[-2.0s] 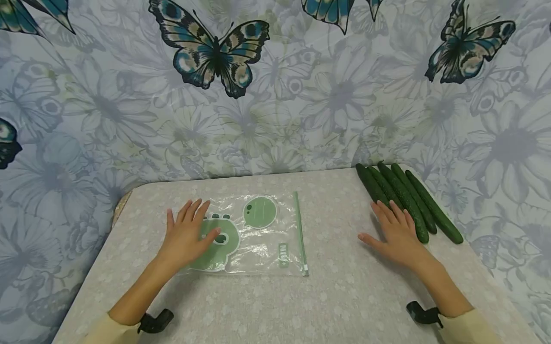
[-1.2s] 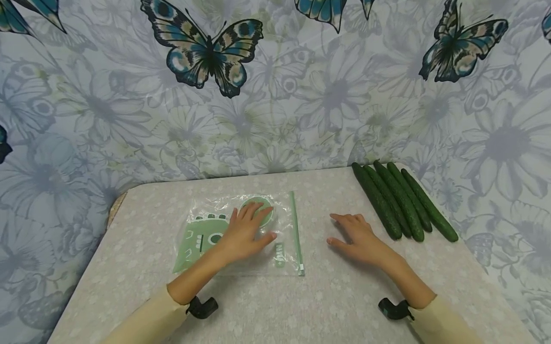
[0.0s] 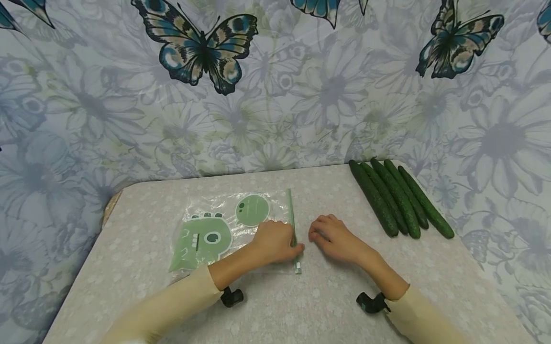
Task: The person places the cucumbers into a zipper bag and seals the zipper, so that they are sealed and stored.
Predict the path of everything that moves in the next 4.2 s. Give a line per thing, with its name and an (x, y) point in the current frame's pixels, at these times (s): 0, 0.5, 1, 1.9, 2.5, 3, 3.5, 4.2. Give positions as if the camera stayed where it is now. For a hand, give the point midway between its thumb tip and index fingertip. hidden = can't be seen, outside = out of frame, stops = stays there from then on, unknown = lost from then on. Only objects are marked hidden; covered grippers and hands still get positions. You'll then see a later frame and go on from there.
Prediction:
clear zipper bag with green dinosaur print: (234, 232) (228, 232) (218, 230) (215, 223) (214, 218) stops
left hand: (287, 248) (272, 248) (261, 250) (242, 244) (242, 238) (245, 234) stops
right hand: (304, 238) (293, 238) (272, 237) (268, 237) (262, 234) (262, 235) (269, 234) (306, 226)

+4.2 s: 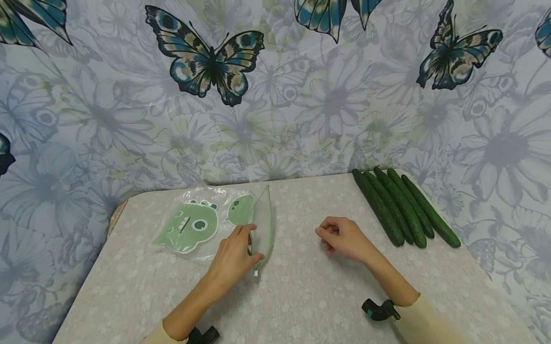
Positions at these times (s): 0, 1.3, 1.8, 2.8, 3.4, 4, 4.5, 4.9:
green cucumber: (379, 206) (379, 206) (376, 205) (388, 192) (387, 190) (371, 198) (358, 207) (344, 212)
right hand: (311, 233) (382, 224) (384, 231) (400, 203) (407, 201) (395, 205) (383, 212) (372, 216)

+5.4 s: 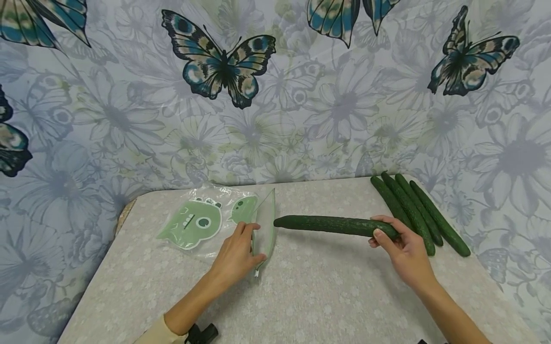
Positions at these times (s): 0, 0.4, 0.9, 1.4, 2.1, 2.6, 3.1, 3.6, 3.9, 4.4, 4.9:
clear zipper bag with green dinosaur print: (221, 224) (220, 223) (221, 224) (224, 223) (225, 221) (223, 222) (229, 223) (229, 223) (238, 221) (245, 221) (242, 224)
green cucumber: (336, 225) (328, 229) (314, 233) (291, 232) (269, 230) (266, 234) (271, 245) (273, 239) (253, 235) (252, 236) (250, 243)
left hand: (255, 242) (253, 242) (257, 241) (261, 239) (268, 234) (266, 234) (271, 238) (273, 238) (282, 237) (293, 238) (295, 241)
right hand: (367, 226) (361, 228) (342, 231) (316, 229) (290, 226) (288, 233) (296, 252) (295, 241) (287, 237) (283, 233) (283, 243)

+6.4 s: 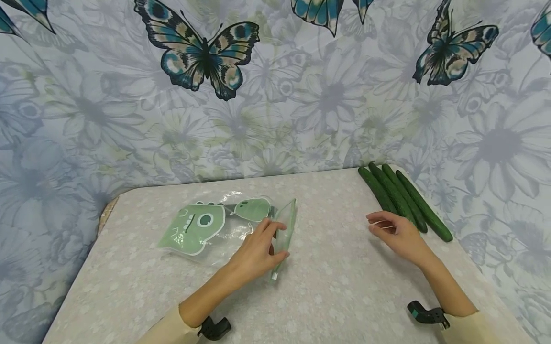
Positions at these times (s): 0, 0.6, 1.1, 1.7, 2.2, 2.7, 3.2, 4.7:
green cucumber: (381, 196) (381, 196) (381, 198) (385, 189) (387, 190) (374, 194) (360, 206) (316, 229)
right hand: (361, 222) (388, 223) (390, 227) (399, 202) (403, 199) (394, 203) (383, 212) (336, 228)

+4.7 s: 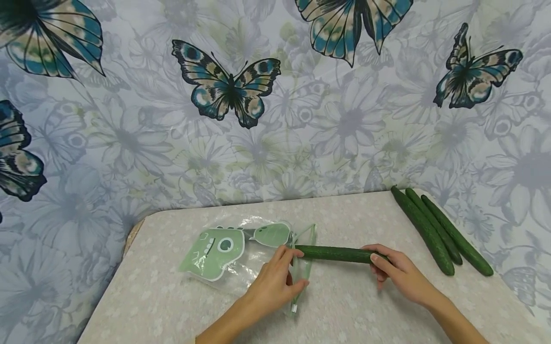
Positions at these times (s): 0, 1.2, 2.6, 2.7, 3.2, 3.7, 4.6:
green cucumber: (340, 254) (302, 250) (268, 248) (267, 247) (268, 248) (264, 247) (262, 248)
right hand: (359, 253) (320, 248) (288, 245) (289, 246) (295, 244) (288, 239) (287, 249)

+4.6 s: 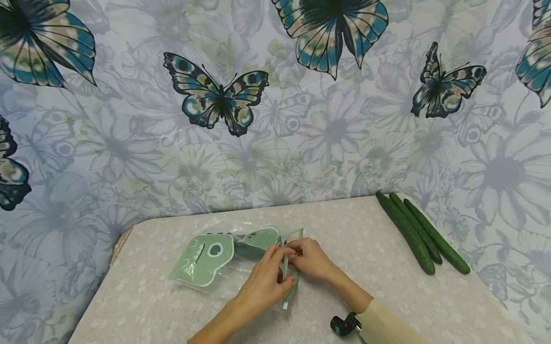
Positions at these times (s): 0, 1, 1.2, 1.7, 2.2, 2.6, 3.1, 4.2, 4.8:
green cucumber: (408, 231) (408, 231) (408, 231) (408, 231) (406, 229) (408, 227) (409, 218) (413, 215) (402, 220)
right hand: (277, 253) (360, 245) (380, 243) (410, 249) (416, 257) (418, 252) (430, 232) (440, 228) (430, 234)

